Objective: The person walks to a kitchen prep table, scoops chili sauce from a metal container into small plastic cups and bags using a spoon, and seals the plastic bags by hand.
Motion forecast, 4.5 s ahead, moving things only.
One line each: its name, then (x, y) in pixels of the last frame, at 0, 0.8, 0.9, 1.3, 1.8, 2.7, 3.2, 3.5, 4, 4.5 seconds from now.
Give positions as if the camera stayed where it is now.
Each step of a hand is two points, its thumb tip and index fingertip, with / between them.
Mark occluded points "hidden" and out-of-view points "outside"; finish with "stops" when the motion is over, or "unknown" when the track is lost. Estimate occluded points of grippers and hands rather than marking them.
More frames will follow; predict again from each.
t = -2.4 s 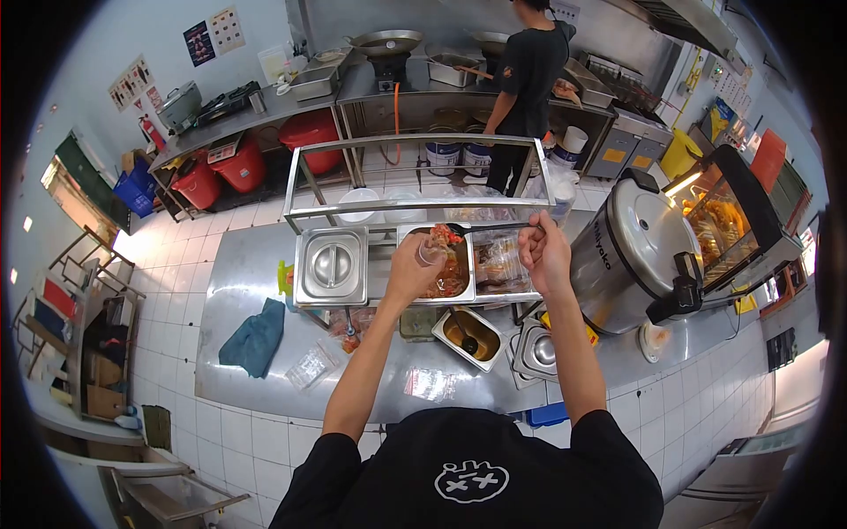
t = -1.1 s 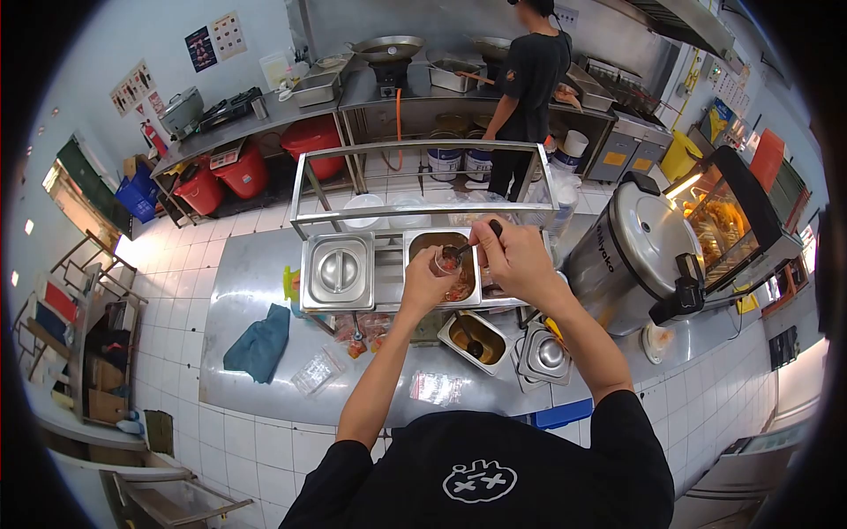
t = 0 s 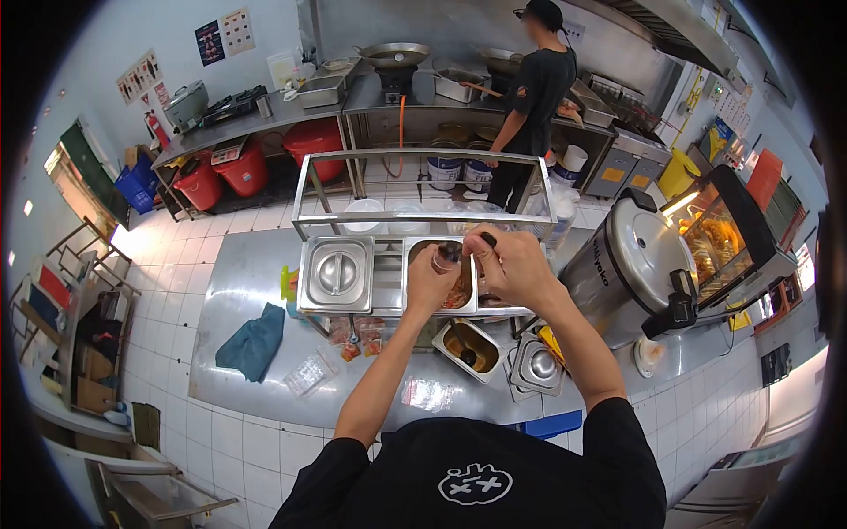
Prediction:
black long-handled spoon: (466, 246) (496, 232) (497, 237) (462, 279) (465, 302) (452, 300) (434, 284) (446, 296) (458, 301) (461, 306)
small plastic bag with chili sauce: (445, 259) (427, 263) (415, 267) (376, 300) (399, 358) (354, 335) (347, 309) (353, 293) (388, 273) (406, 265)
left hand: (458, 263)/(447, 258) (443, 265)/(433, 255) (433, 272)/(424, 263) (408, 315)/(402, 279) (423, 368)/(412, 339) (370, 338)/(364, 328) (365, 316)/(360, 303) (372, 298)/(367, 285) (410, 282)/(405, 266) (426, 275)/(421, 261)
right hand: (471, 239)/(472, 247) (544, 222)/(523, 235) (539, 228)/(520, 240) (479, 267)/(470, 271) (488, 368)/(491, 354) (484, 319)/(501, 309) (445, 305)/(444, 291) (460, 335)/(456, 322) (473, 332)/(468, 320) (480, 334)/(473, 322)

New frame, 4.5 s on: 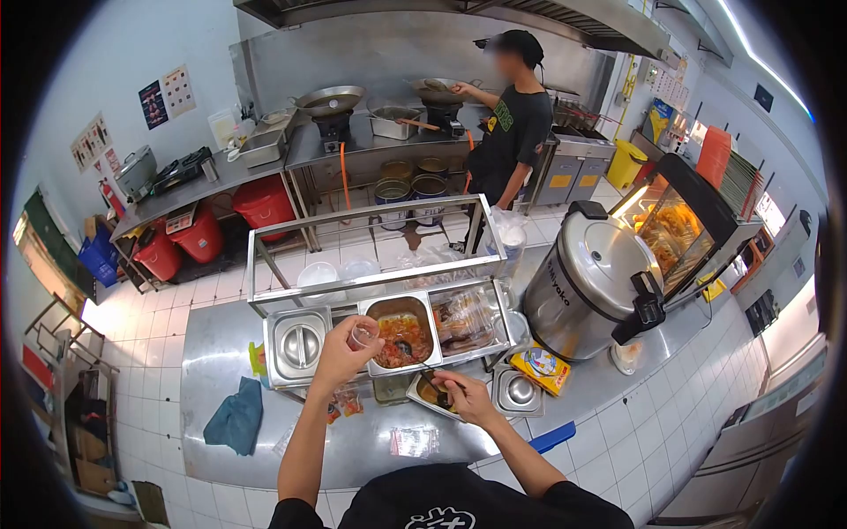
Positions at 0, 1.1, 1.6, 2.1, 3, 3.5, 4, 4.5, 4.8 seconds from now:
black long-handled spoon: (422, 365) (442, 336) (435, 322) (436, 329) (421, 346) (421, 356) stops
small plastic bag with chili sauce: (361, 337) (363, 338) (380, 336) (382, 334) (345, 349) (367, 412) (360, 437) (312, 456) (289, 459)
left hand: (382, 344)/(375, 330) (382, 346)/(375, 334) (394, 348)/(389, 333) (395, 346)/(392, 330) (369, 352)/(359, 339) (384, 417)/(374, 400) (374, 446)/(362, 419) (330, 478)/(317, 440) (260, 454)/(258, 435)
right hand: (447, 384)/(439, 374) (482, 350)/(465, 345) (485, 340)/(463, 334) (482, 344)/(463, 338) (438, 348)/(433, 341) (389, 444)/(398, 424) (369, 450)/(374, 443) (326, 462)/(327, 458) (302, 466)/(303, 464)

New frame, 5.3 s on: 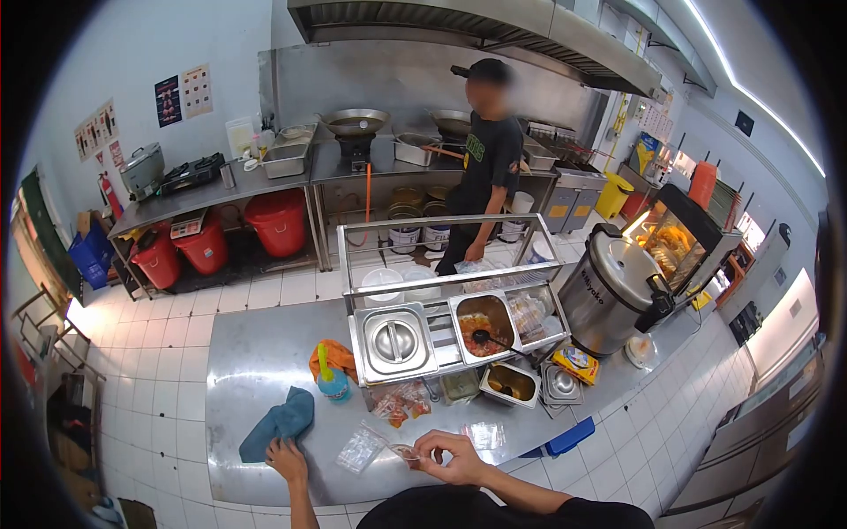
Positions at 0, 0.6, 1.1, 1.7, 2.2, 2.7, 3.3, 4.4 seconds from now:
small plastic bag with chili sauce: (409, 455) (354, 449) (388, 443) (394, 448) (376, 465) (380, 461) (392, 451) (398, 455)
blue cloth: (279, 425) (337, 442) (345, 447) (353, 452) (338, 455) (280, 441) (290, 445) (290, 445)
left hand: (290, 441)/(281, 441) (308, 465)/(328, 446) (309, 456)/(330, 436) (325, 467)/(347, 450) (352, 482)/(376, 479) (275, 451)/(299, 461) (376, 454)/(373, 448) (392, 459)/(390, 454)
right hand: (422, 462)/(421, 458) (359, 435)/(363, 437) (395, 438)/(398, 435) (391, 438)/(396, 435) (368, 461)/(366, 455) (395, 450)/(397, 449) (406, 437)/(408, 436) (408, 454)/(410, 448)

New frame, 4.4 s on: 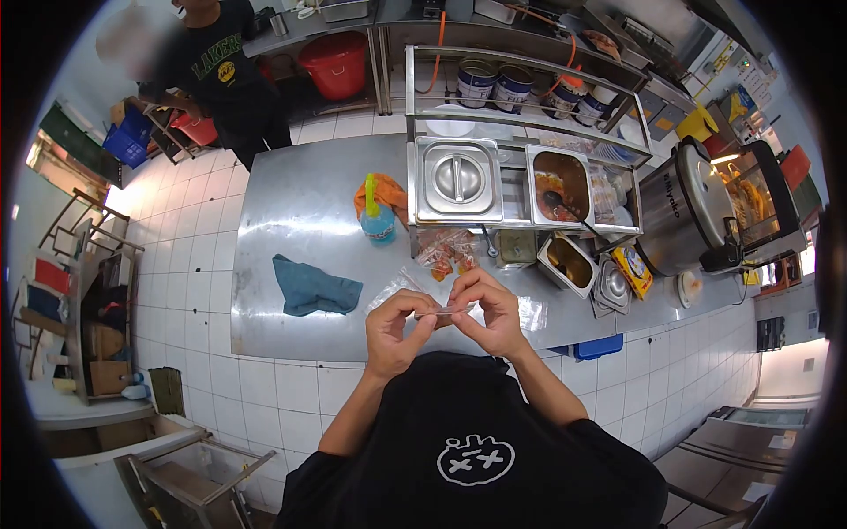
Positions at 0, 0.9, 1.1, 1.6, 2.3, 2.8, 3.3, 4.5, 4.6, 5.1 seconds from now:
small plastic bag with chili sauce: (443, 316) (445, 318) (446, 321) (461, 297) (451, 274) (451, 274) (451, 274) hidden hidden hidden
blue cloth: (315, 288) (315, 288) (315, 288) (308, 285) (401, 328) (417, 320) (327, 254) (321, 259) stops
small empty clear plastic bag: hidden hidden hidden hidden hidden hidden (516, 312) (510, 308) (514, 309) (534, 311)
left hand: (433, 320)/(432, 312) (438, 322)/(437, 317) (440, 326)/(439, 323) (365, 295)/(344, 279) (376, 333)/(375, 316) (404, 327)/(395, 315) (341, 264)/(324, 258) (437, 323)/(430, 308) (462, 331)/(459, 317) (538, 296)/(521, 301)
right hand: (453, 316)/(458, 309) (452, 322)/(454, 315) (454, 326)/(452, 319) (459, 293)/(457, 293) (416, 308)/(390, 308) (419, 310)/(408, 305) (523, 316)/(526, 310) (524, 313)/(526, 315) (526, 309)/(527, 310) (534, 314)/(540, 307)

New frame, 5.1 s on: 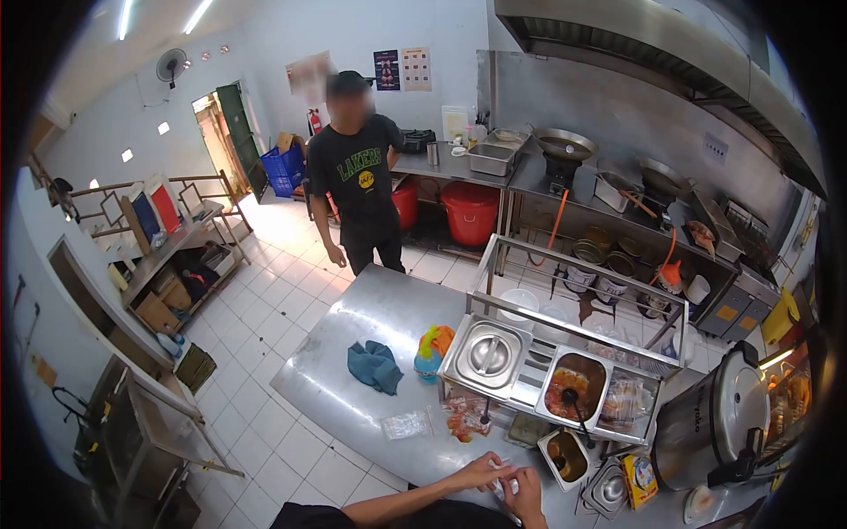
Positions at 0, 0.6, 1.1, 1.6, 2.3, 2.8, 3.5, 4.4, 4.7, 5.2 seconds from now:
small empty clear plastic bag: (504, 480) (509, 483) (524, 483) (521, 491) (525, 493) (535, 494) (525, 497) stops
left hand: (511, 469)/(501, 469) (506, 477)/(504, 480) (513, 482)/(511, 486) (530, 488)/(521, 496) (528, 487)/(525, 490) (538, 490)/(531, 492) (532, 495)/(526, 493) (539, 495)/(530, 496) (526, 491)/(525, 489) (531, 493)/(525, 501)
right hand: (504, 483)/(511, 479) (513, 500)/(517, 495) (585, 492)/(585, 472) (696, 507)/(706, 493) (526, 496)/(535, 488) (537, 495)/(539, 490) (527, 496)/(531, 496) (524, 499)/(529, 497) (523, 500)/(526, 499) (533, 493)/(531, 502)

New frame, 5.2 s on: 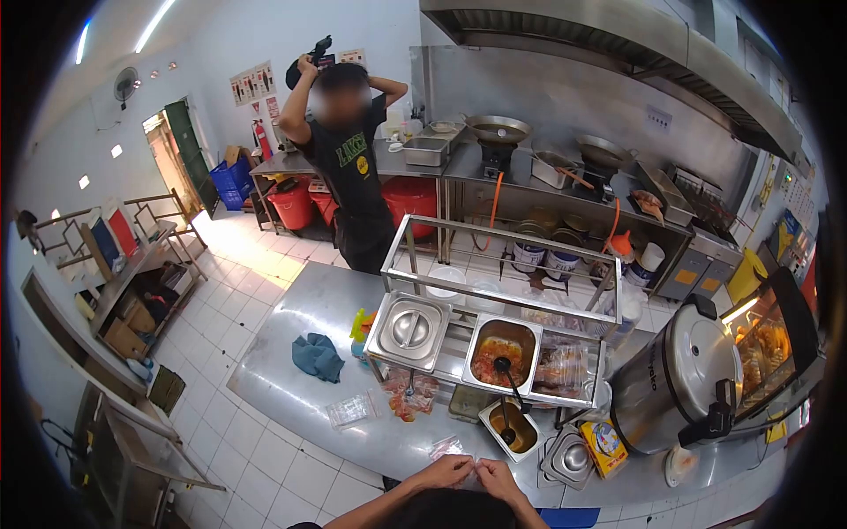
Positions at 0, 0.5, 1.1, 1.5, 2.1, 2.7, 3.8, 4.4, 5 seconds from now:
black long-handled spoon: (511, 384) (511, 384) (511, 384) (511, 384) (511, 384) (511, 384) (511, 384) (519, 360) (520, 365)
small empty clear plastic bag: (474, 473) (472, 468) (479, 473) (480, 471) (479, 482) (480, 485) (442, 448) (437, 451) (433, 445)
left hand: (474, 465)/(470, 474) (470, 471)/(458, 472) (473, 470)/(467, 462) (484, 481)/(484, 457) (475, 481)/(482, 465) (478, 481)/(489, 466) (462, 449)/(461, 440) (455, 453)/(453, 445) (451, 447)/(450, 441)
right hand: (477, 465)/(478, 475) (477, 472)/(483, 475) (483, 467)/(494, 473) (479, 468)/(490, 474) (459, 492)/(467, 479) (460, 497)/(471, 486) (542, 425)/(559, 418) (530, 367)/(529, 360) (548, 355)/(537, 360)

